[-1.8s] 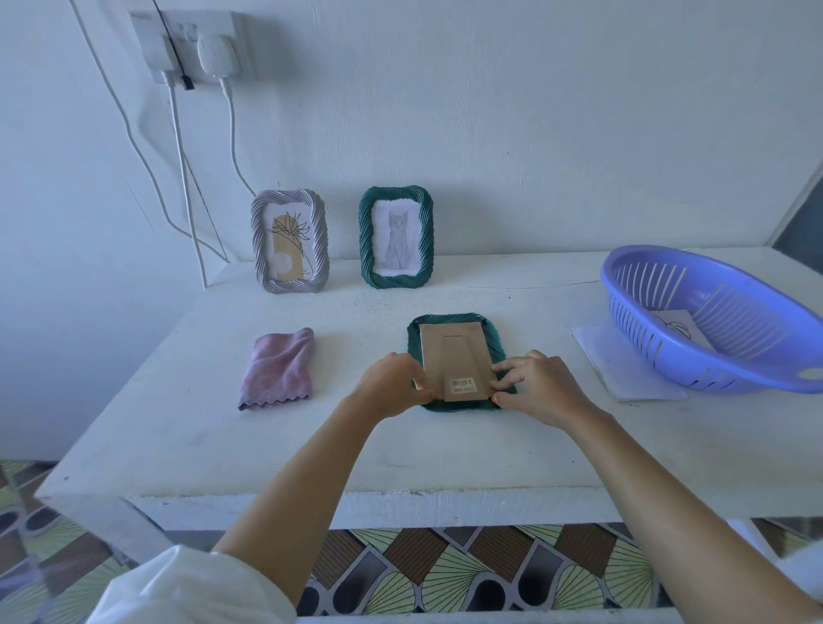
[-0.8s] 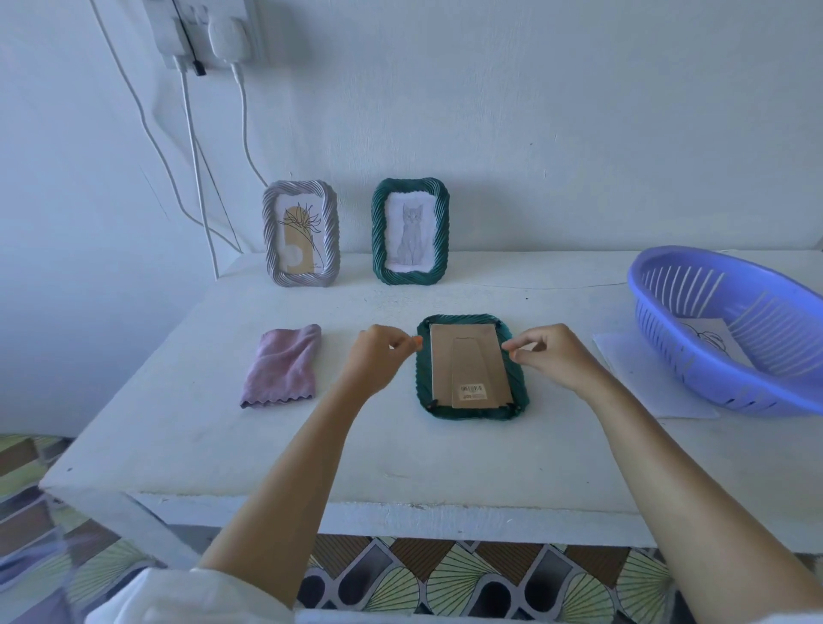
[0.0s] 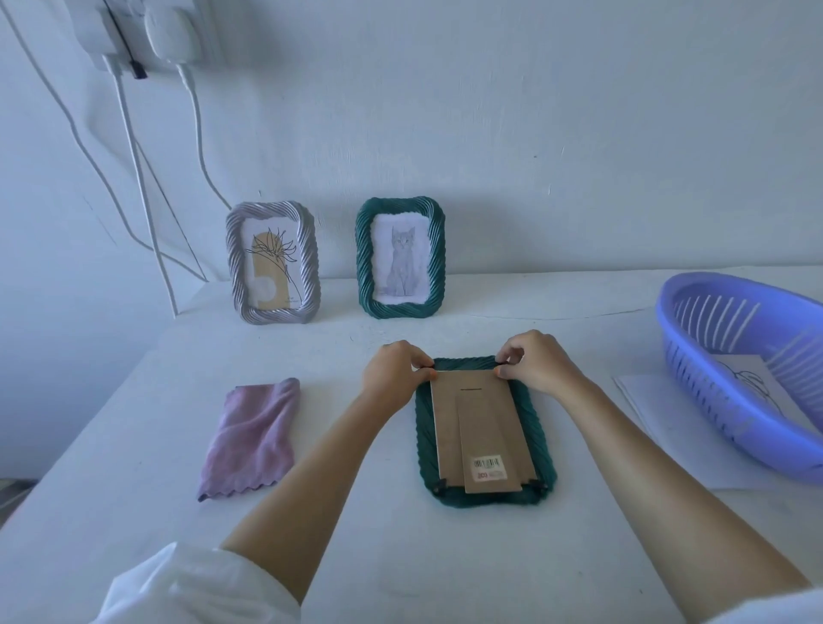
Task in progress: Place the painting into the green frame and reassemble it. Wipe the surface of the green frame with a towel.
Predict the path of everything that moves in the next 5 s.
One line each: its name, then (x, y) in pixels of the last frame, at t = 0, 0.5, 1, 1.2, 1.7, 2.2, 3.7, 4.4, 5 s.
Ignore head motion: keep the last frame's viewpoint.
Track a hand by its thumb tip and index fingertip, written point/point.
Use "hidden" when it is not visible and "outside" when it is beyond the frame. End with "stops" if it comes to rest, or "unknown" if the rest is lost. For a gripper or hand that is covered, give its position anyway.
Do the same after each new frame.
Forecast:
green frame with rose drawing: (482, 431) (480, 430) (482, 430) (483, 430) (479, 425) (530, 388) (449, 419) stops
pink towel: (252, 439) (252, 439) (252, 439) (252, 439) (252, 439) (252, 439) (252, 439) (252, 439) (282, 405)
left hand: (432, 364)/(430, 359) (434, 369)/(433, 366) (433, 367)/(435, 365) (432, 362)/(432, 356) (420, 417)/(418, 401) (445, 390)/(440, 379) (400, 416)/(397, 426) (319, 394)/(291, 364) (294, 390)/(296, 362)
right hand: (495, 370)/(498, 362) (494, 369)/(497, 364) (498, 367)/(498, 369) (506, 363)/(502, 354) (529, 422)/(519, 400) (581, 352)/(561, 338) (494, 409)/(496, 384) (484, 398)/(487, 363) (480, 394)/(487, 363)

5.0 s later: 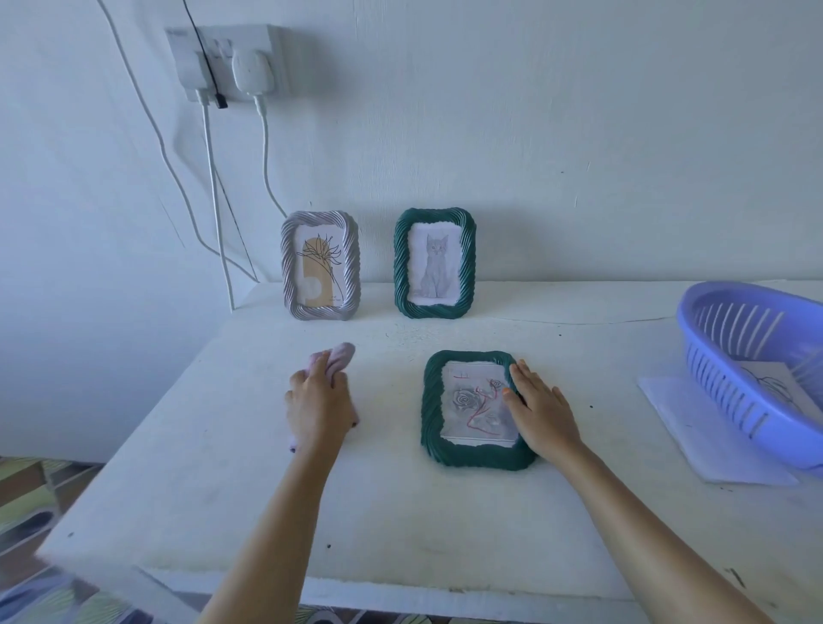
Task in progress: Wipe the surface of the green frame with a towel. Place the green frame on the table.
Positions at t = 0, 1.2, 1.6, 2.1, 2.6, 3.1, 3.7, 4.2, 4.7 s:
pink towel: (331, 383) (474, 408) (471, 391) (469, 407) (471, 421) (484, 409) (482, 342) (321, 383) (309, 404)
left hand: (340, 373)/(341, 350) (428, 388)/(430, 361) (429, 386)/(432, 360) (430, 387)/(433, 360) (429, 386)/(433, 360) (430, 386)/(434, 359) (484, 352)/(459, 314) (332, 388)/(315, 364) (395, 370)/(378, 343)
right hand: (505, 386)/(512, 360) (462, 427)/(447, 401) (461, 405)/(449, 382) (463, 423)/(447, 398) (474, 437)/(454, 408) (486, 423)/(466, 404) (515, 341)/(476, 340) (514, 393)/(512, 366) (512, 393)/(510, 366)

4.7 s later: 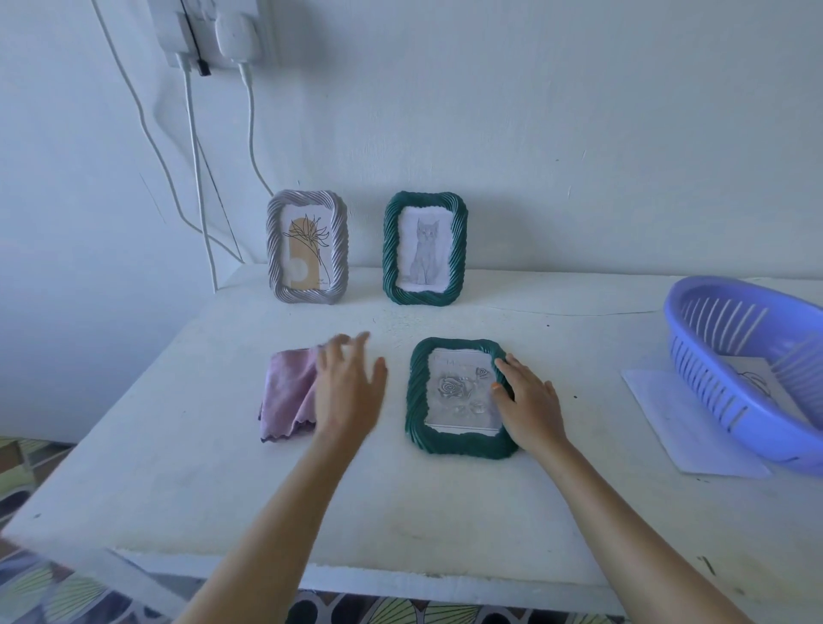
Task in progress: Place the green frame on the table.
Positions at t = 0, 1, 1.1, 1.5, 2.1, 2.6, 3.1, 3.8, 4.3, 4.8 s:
green frame with rose drawing: (462, 396) (478, 349) (484, 342) (516, 313) (551, 257) (549, 245) (547, 249) (549, 254) stops
left hand: (380, 355)/(363, 328) (440, 354)/(427, 331) (443, 346)/(432, 323) (476, 320)/(467, 293) (518, 270)/(510, 238) (518, 257)/(511, 231) (518, 270)/(506, 240) (514, 282)/(506, 246) stops
right hand: (497, 382)/(497, 355) (512, 371)/(510, 337) (514, 366)/(505, 327) (554, 344)/(529, 299) (575, 286)/(596, 239) (571, 271)/(592, 229) (571, 274)/(595, 235) (579, 286)/(595, 249) stops

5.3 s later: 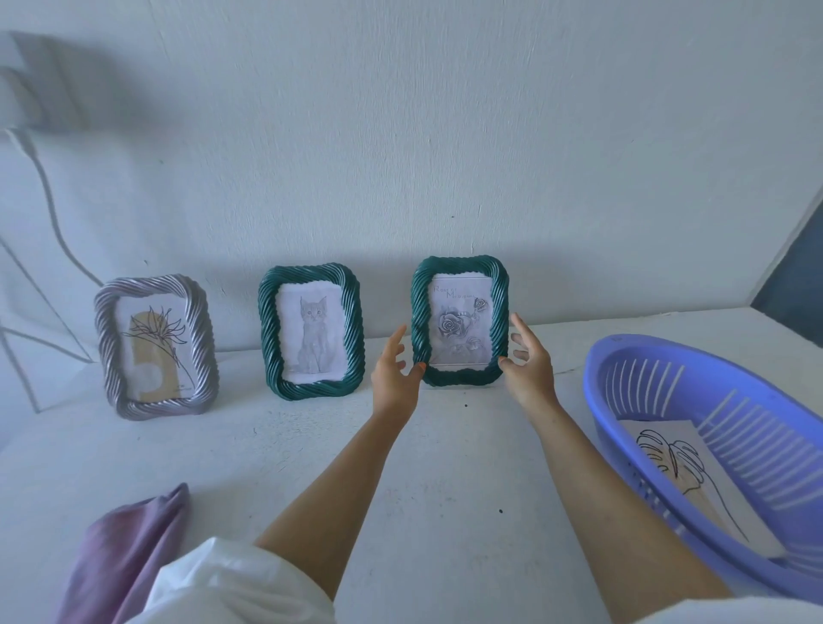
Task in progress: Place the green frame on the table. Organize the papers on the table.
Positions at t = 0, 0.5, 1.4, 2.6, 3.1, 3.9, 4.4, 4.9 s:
white paper sheet: (642, 552) (642, 552) (642, 552) (659, 532) (732, 528) hidden hidden hidden
purple plastic basket: (714, 459) (714, 459) (736, 448) (762, 475) outside (758, 475) (758, 472) (763, 471)
paper with leaf drawing: (691, 476) (691, 476) (691, 476) (691, 476) (691, 476) (679, 466) (664, 458) (672, 462)
left hand: (419, 364)/(401, 326) (409, 384)/(400, 353) (565, 520)/(544, 487) (599, 503)/(562, 462) (687, 423)/(654, 381) (642, 472)/(606, 419) (639, 468)/(626, 424) (643, 462)/(607, 416)
right hand: (504, 358)/(514, 313) (497, 386)/(498, 348) (658, 496)/(638, 440) (684, 515)/(662, 472) (699, 478)/(686, 443) (724, 514)/(749, 499) (704, 504)/(716, 479) (741, 460)/(732, 459)

